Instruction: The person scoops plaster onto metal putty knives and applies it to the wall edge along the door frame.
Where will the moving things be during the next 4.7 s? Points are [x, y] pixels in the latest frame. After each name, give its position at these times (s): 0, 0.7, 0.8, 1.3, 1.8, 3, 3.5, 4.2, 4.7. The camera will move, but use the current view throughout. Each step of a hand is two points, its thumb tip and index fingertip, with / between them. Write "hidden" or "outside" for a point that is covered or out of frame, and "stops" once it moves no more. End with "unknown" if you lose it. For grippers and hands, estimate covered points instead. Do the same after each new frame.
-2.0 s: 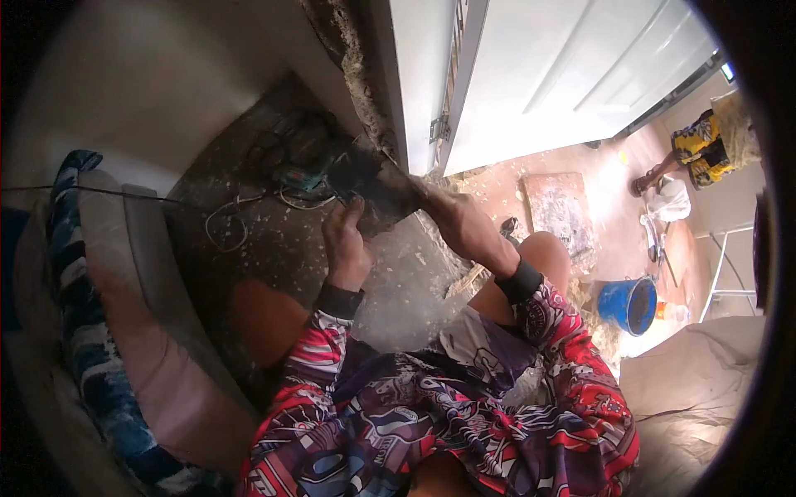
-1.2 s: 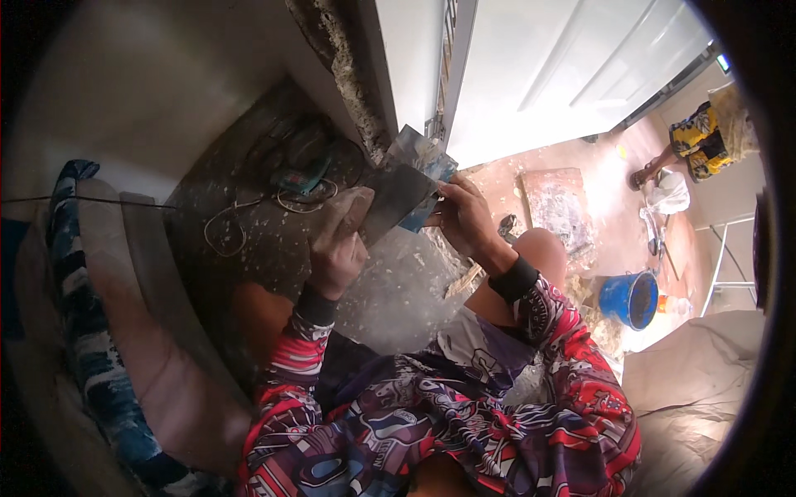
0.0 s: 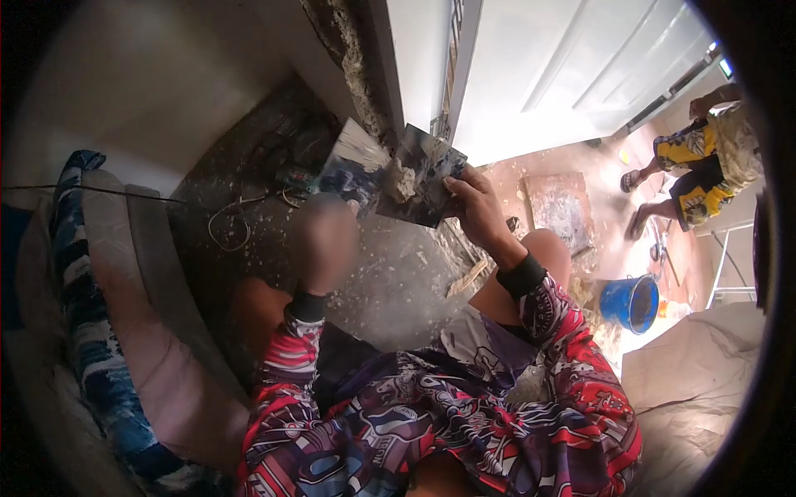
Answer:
rectangular metal putty knife: [353, 165] [361, 197] [362, 195] [381, 218] [345, 151] [373, 87] [390, 85] [373, 184] [357, 176]
rectangular metal putty knife: [420, 176] [412, 164] [412, 164] [409, 158] [434, 236] [429, 245] [430, 243] [430, 228] [418, 161]
left hand: [351, 207]/[345, 221] [340, 223]/[343, 214] [342, 221]/[345, 210] [358, 220]/[354, 217] [345, 191]/[341, 179] [375, 125]/[372, 116] [402, 126]/[406, 93] [370, 201]/[370, 181] [330, 196]/[336, 186]
right hand: [450, 179]/[437, 168] [439, 162]/[426, 155] [437, 160]/[423, 154] [426, 164]/[412, 155] [457, 238]/[446, 224] [454, 249]/[443, 239] [453, 246]/[442, 236] [455, 233]/[446, 223] [448, 158]/[432, 150]

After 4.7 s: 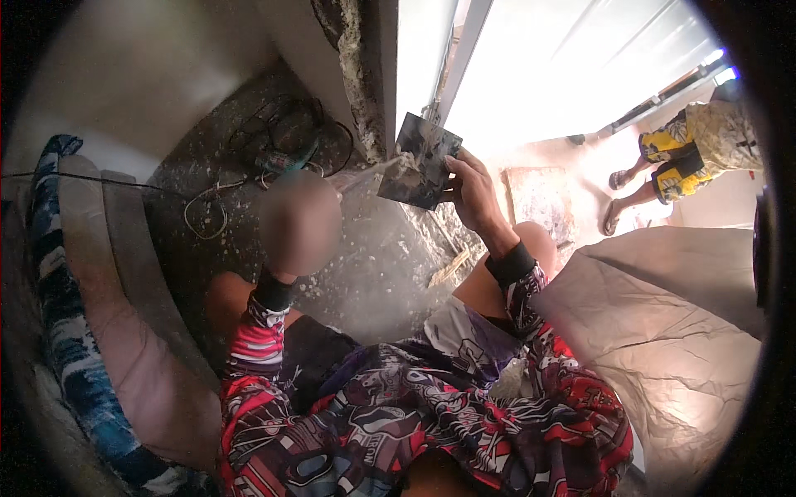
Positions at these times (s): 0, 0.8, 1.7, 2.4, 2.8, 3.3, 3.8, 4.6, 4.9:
rectangular metal putty knife: [358, 176] [368, 216] [358, 53] [363, 89] [362, 54] [384, 74] [378, 126] [346, 239] [361, 276]
rectangular metal putty knife: [419, 162] [416, 164] [434, 243] [430, 241] [434, 240] [435, 240] [432, 242] [418, 234] [418, 236]
left hand: [331, 196]/[337, 186] [348, 214]/[347, 204] [388, 99]/[384, 68] [349, 133]/[352, 122] [347, 102]/[362, 66] [373, 117]/[392, 81] [370, 168]/[385, 133] [329, 253]/[329, 247] [343, 278]/[345, 277]
right hand: [449, 159]/[433, 151] [434, 158]/[422, 155] [458, 241]/[448, 236] [454, 238]/[445, 235] [454, 238]/[447, 238] [457, 239]/[447, 235] [456, 241]/[445, 234] [443, 238]/[434, 231] [438, 240]/[427, 233]

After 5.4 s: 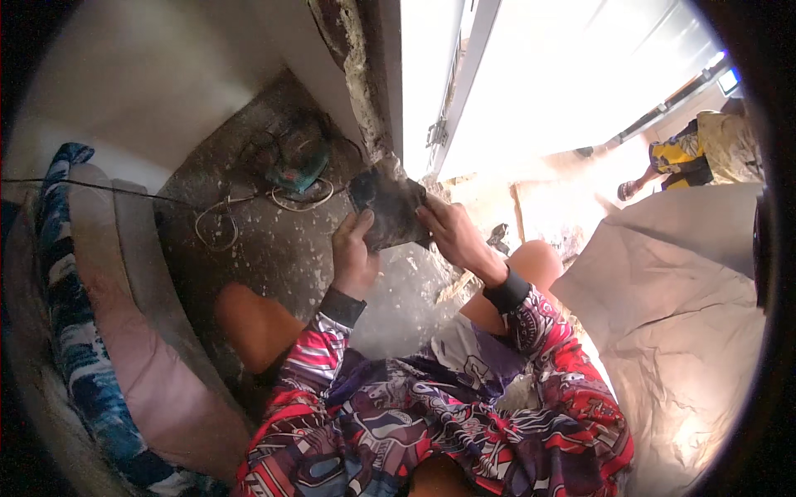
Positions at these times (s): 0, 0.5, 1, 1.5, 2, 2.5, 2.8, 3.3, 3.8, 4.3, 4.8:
rectangular metal putty knife: [367, 193] [318, 16] outside outside [357, 3] outside [359, 5] [375, 97] [354, 160] [378, 220] [376, 222]
rectangular metal putty knife: [400, 209] [431, 200] [438, 194] [439, 196] [438, 197] [441, 195] [442, 195] [440, 197] [437, 183] [434, 182] [433, 173]
left hand: [369, 213]/[377, 206] [322, 69]/[301, 62] [389, 22]/outside [402, 35]/outside [400, 64]/[397, 38] [377, 40]/outside [387, 61]/[378, 18] [389, 130]/[383, 98] [343, 177]/[348, 181] [372, 244]/[374, 234] [367, 236]/[366, 239]
right hand: [426, 212]/[420, 203] [452, 192]/[441, 194] [459, 189]/[447, 191] [461, 190]/[448, 188] [458, 191]/[446, 185] [462, 190]/[450, 185] [463, 192]/[451, 190] [460, 190]/[452, 192] [469, 184]/[459, 183] [465, 181]/[451, 175] [463, 178]/[450, 175]

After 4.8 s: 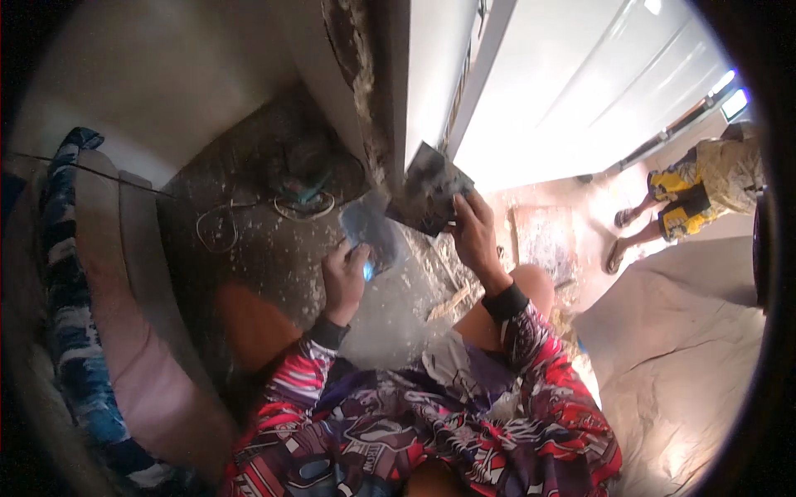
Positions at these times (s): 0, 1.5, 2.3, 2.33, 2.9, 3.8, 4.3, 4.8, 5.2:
rectangular metal putty knife: [372, 234] [384, 60] [406, 5] [410, 10] [414, 83] [312, 264] [356, 259] [380, 262] [361, 253]
rectangular metal putty knife: [429, 189] [441, 211] [438, 209] [439, 209] [438, 209] [437, 216] [490, 239] [509, 283] [491, 273]
left hand: [362, 247]/[361, 250] [415, 106]/[410, 81] [367, 64]/[362, 50] [368, 66]/[365, 51] [379, 116]/[384, 102] [313, 264]/[327, 255] [354, 256]/[351, 251] [374, 258]/[376, 252] [352, 251]/[357, 243]
right hand: [458, 195]/[446, 192] [460, 206]/[454, 212] [460, 206]/[452, 210] [461, 206]/[452, 210] [460, 207]/[454, 214] [455, 209]/[446, 208] [509, 244]/[497, 236] [536, 299]/[530, 283] [515, 280]/[510, 269]

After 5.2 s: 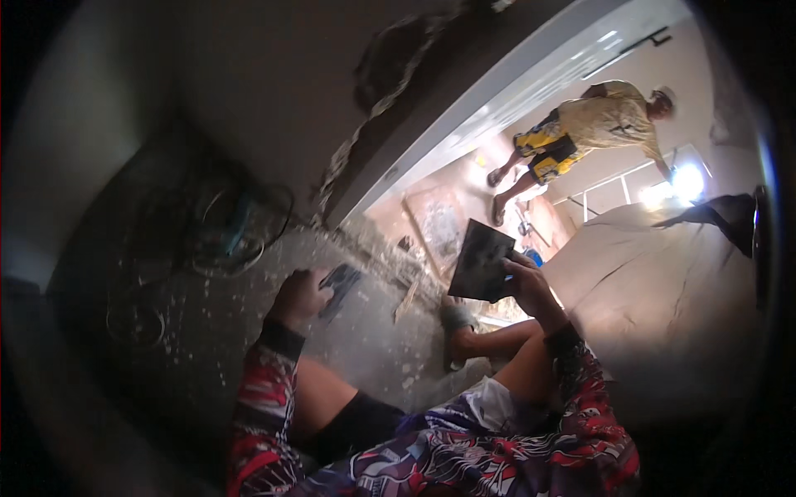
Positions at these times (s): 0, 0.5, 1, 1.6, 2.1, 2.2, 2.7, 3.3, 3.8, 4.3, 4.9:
rectangular metal putty knife: [337, 288] [331, 298] [368, 279] [433, 227] [450, 238] [454, 246] [447, 258] [486, 225] [479, 184] [486, 206] [485, 212]
rectangular metal putty knife: [481, 261] [541, 208] [483, 260] [454, 273] [445, 274] [444, 273] [443, 274] [470, 244] [481, 227] [502, 219] [505, 214]
left hand: [330, 290]/[327, 280] [323, 298]/[318, 287] [368, 277]/[359, 281] [425, 226]/[424, 223] [447, 238]/[452, 240] [448, 243]/[453, 247] [441, 249]/[443, 251] [472, 218]/[484, 216] [475, 188]/[474, 186] [472, 215]/[483, 208] [483, 217]/[484, 214]
right hand: [507, 260]/[493, 253] [557, 211]/[551, 206] [493, 260]/[489, 260] [460, 275]/[457, 275] [449, 277]/[447, 277] [447, 278]/[445, 279] [447, 275]/[445, 275] [471, 251]/[468, 248] [490, 237]/[487, 235] [511, 230]/[508, 228] [507, 231]/[508, 222]

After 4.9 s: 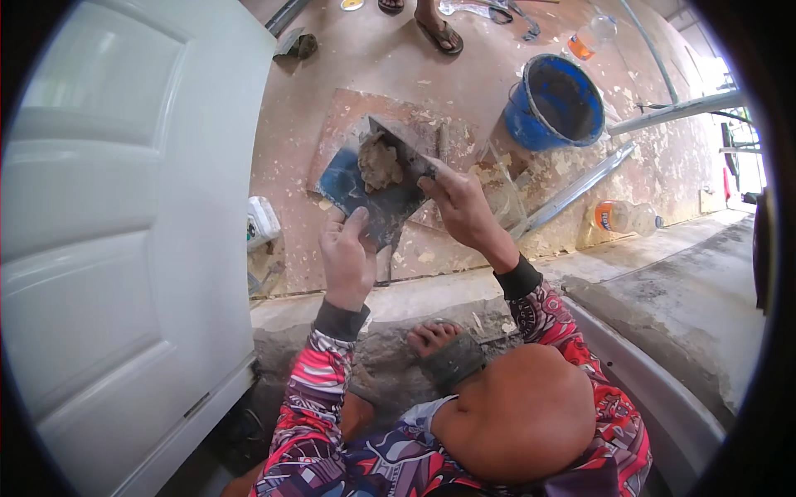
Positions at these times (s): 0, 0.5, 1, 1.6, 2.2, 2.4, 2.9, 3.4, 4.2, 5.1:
rectangular metal putty knife: [361, 193] [313, 151] [388, 175] [336, 163] [360, 215] [351, 225] [316, 268] [317, 310] [367, 279] [359, 329]
rectangular metal putty knife: [402, 152] [423, 187] [432, 170] [426, 183] [416, 180] [427, 174] [382, 201] [343, 230] [379, 241] [387, 246]
left hand: [363, 212]/[365, 195] [311, 192]/[314, 171] [357, 224]/[369, 187] [335, 205]/[336, 210] [357, 241]/[357, 229] [344, 248]/[347, 233] [311, 277]/[306, 262] [315, 342]/[300, 332] [357, 310]/[354, 292] [352, 334]/[346, 306]
right hand: [428, 183]/[420, 159] [447, 202]/[442, 188] [470, 174]/[457, 168] [459, 185]/[449, 185] [449, 181]/[436, 177] [458, 174]/[446, 171] [412, 191]/[403, 191] [371, 214]/[366, 223] [396, 239]/[387, 243] [417, 234]/[409, 238]

